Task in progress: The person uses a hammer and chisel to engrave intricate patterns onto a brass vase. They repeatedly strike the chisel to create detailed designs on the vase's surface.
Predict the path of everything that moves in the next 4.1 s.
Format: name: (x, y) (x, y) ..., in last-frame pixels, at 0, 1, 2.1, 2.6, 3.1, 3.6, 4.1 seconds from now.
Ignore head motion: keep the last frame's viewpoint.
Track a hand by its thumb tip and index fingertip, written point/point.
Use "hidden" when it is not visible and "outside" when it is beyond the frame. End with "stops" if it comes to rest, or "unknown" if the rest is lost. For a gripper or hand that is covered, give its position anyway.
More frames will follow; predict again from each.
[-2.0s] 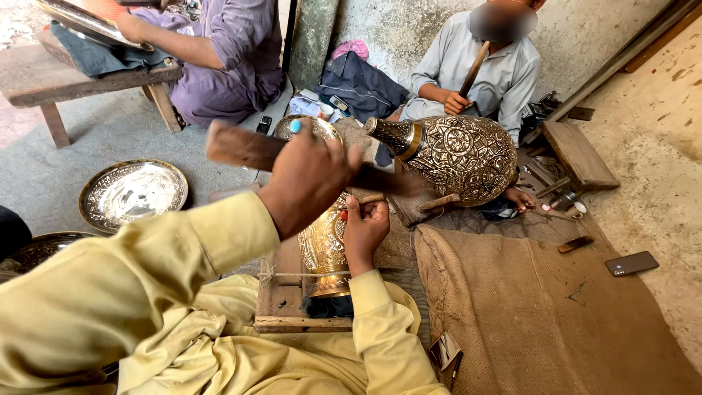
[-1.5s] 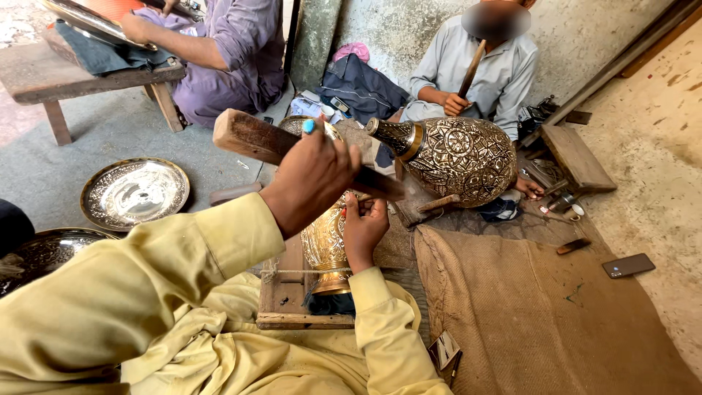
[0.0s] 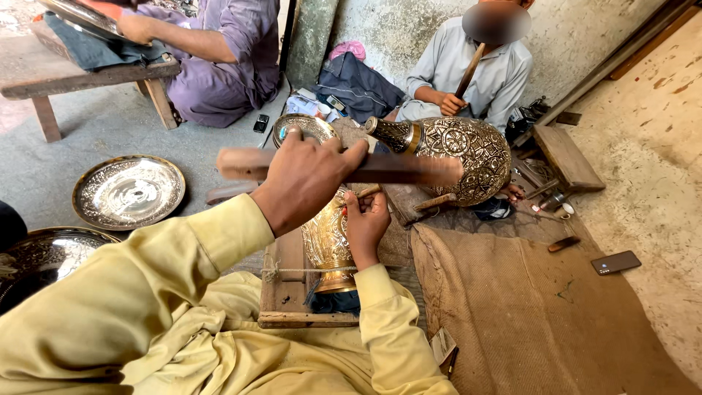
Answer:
long wooden mallet stick: (338, 168) (288, 163) (314, 159) (305, 158) (296, 167) (279, 174) (268, 178)
small metal chisel: (362, 194) (358, 198) (355, 193) (353, 193) (351, 194) stops
left hand: (338, 171)/(347, 152) (315, 166)/(319, 144) (301, 164)/(324, 133) (293, 162)/(313, 135) (301, 164)/(313, 146) (293, 169)/(305, 148) (291, 175)/(297, 153)
right hand: (347, 193)/(356, 197) (344, 193)/(353, 200) (340, 194)/(350, 197) (338, 194)/(347, 196) (336, 194)/(345, 198) stops

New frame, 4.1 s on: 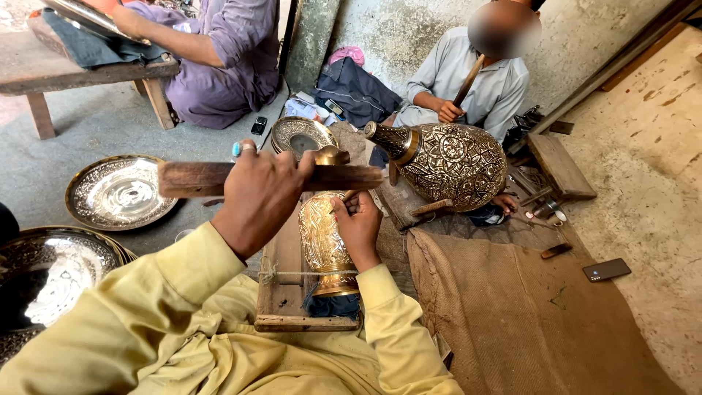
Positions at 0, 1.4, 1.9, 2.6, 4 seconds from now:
long wooden mallet stick: (271, 179) (255, 188) (253, 189) (250, 190) (282, 221)
small metal chisel: (347, 199) (341, 201) (341, 202) (336, 200) (396, 181)
left hand: (293, 177)/(300, 155) (272, 178)/(275, 168) (269, 181)/(274, 170) (255, 188)/(269, 170) (300, 233)/(287, 219)
right hand: (333, 198)/(343, 202) (329, 202)/(339, 205) (328, 202)/(338, 206) (323, 205)/(333, 205) (389, 181)/(388, 175)

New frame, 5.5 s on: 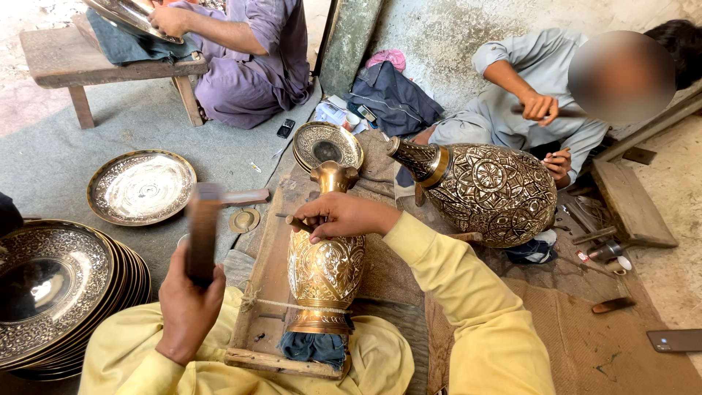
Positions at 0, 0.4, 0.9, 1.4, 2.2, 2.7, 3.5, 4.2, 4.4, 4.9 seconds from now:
long wooden mallet stick: (201, 255) (222, 262) (221, 250) (221, 246) (218, 232) (226, 227) (239, 225) (237, 225) (234, 225) (234, 219)
small metal chisel: (301, 224) (303, 222) (307, 223) (311, 225) (316, 222) (319, 220) (326, 217) (330, 217) stops
left hand: (219, 265)/(191, 233) (225, 279)/(220, 240) (224, 273)/(213, 232) (228, 269)/(215, 228) (227, 251)/(210, 212) (227, 255)/(220, 213) (232, 238)/(244, 198) (233, 234)/(249, 195) (236, 234)/(249, 196) (237, 220)/(255, 188)
right hand: (314, 243)/(297, 225) (310, 242)/(299, 227) (313, 242)/(299, 225) (314, 243)/(303, 221) (317, 242)/(312, 227) (319, 242)/(313, 227) (326, 238)/(320, 224) (328, 236)/(323, 218) stops

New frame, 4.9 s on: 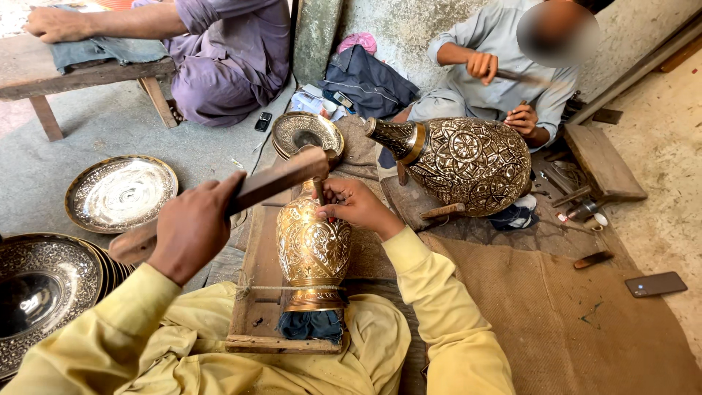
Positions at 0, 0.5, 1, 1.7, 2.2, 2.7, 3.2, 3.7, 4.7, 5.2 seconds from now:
long wooden mallet stick: (222, 204) (234, 188) (245, 179) (249, 175) (259, 167) (269, 167) (267, 169) (259, 170) (252, 181) (276, 168)
small metal chisel: (321, 195) (326, 195) (330, 196) (335, 197) (339, 198) (345, 198) (349, 200) (351, 203) (348, 208) (340, 209)
left hand: (224, 206)/(239, 172) (236, 194)/(257, 156) (248, 183)/(267, 151) (252, 174)/(270, 160) (264, 164)/(283, 151) (281, 163)/(301, 155) (273, 167)/(296, 162) (274, 169)/(284, 163) (247, 216)/(245, 166) (302, 175)/(328, 146)
right hand: (319, 213)/(313, 199) (323, 213)/(318, 198) (326, 214)/(322, 199) (328, 214)/(327, 200) (333, 213)/(332, 201) (336, 215)/(339, 202) (339, 216)/(343, 203) (341, 217)/(345, 203) (334, 205)/(349, 202) (326, 199)/(339, 204)

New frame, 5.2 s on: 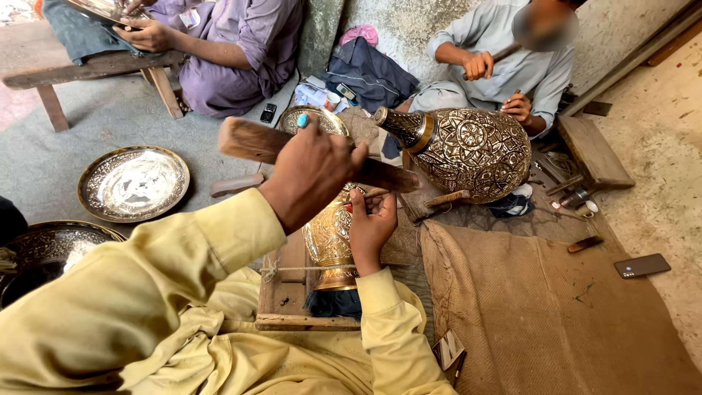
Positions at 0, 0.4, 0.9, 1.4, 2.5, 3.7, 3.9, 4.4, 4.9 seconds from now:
long wooden mallet stick: (318, 157) (362, 159) (351, 149) (351, 154) (300, 157) (311, 151) (314, 146) (304, 144) (274, 117)
small metal chisel: (367, 196) (367, 192) (365, 188) (364, 188) (354, 190) (350, 186) (347, 186) (344, 186) (357, 183)
left hand: (344, 163)/(367, 135) (348, 164)/(372, 131) (341, 155)/(357, 127) (337, 156)/(355, 129) (321, 158)/(323, 143) (295, 160)/(312, 138) (290, 158)/(309, 130) (280, 157)/(304, 123) (275, 164)/(266, 111)
right hand: (354, 187)/(366, 192) (352, 189)/(364, 192) (348, 188)/(359, 192) (347, 189)/(359, 192) (340, 190)/(350, 190) (333, 191)/(344, 193) (332, 191)/(343, 194) (330, 193)/(340, 195) (342, 189)/(351, 174)

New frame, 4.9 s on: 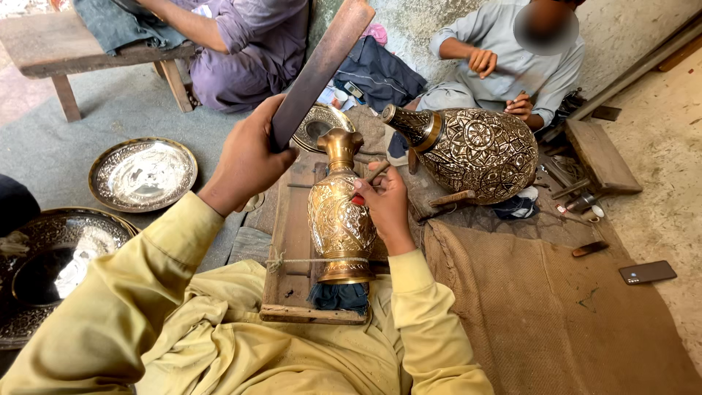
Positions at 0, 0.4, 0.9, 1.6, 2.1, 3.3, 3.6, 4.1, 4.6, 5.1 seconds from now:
long wooden mallet stick: (297, 105) (291, 148) (310, 139) (284, 157) (275, 161) (283, 143) (275, 160) (282, 149) (273, 155) (270, 169)
small metal chisel: (372, 177) (357, 179) (353, 181) (348, 182) (344, 182) (340, 182) (338, 182) (338, 184) stops
left hand: (295, 151)/(290, 99) (271, 156)/(296, 124) (288, 148)/(317, 114) (289, 154)/(294, 148) (277, 158)/(288, 150) (266, 174)/(273, 131) (256, 182)/(271, 145) (261, 185)/(270, 149) (256, 191)/(265, 152) (251, 211)/(257, 171)
right hand: (357, 182)/(366, 168) (344, 186)/(356, 164) (340, 187)/(349, 177) (335, 189)/(344, 178) (331, 189)/(340, 184) (330, 194)/(336, 179) (329, 195)/(336, 183) (329, 197)/(334, 184) stops

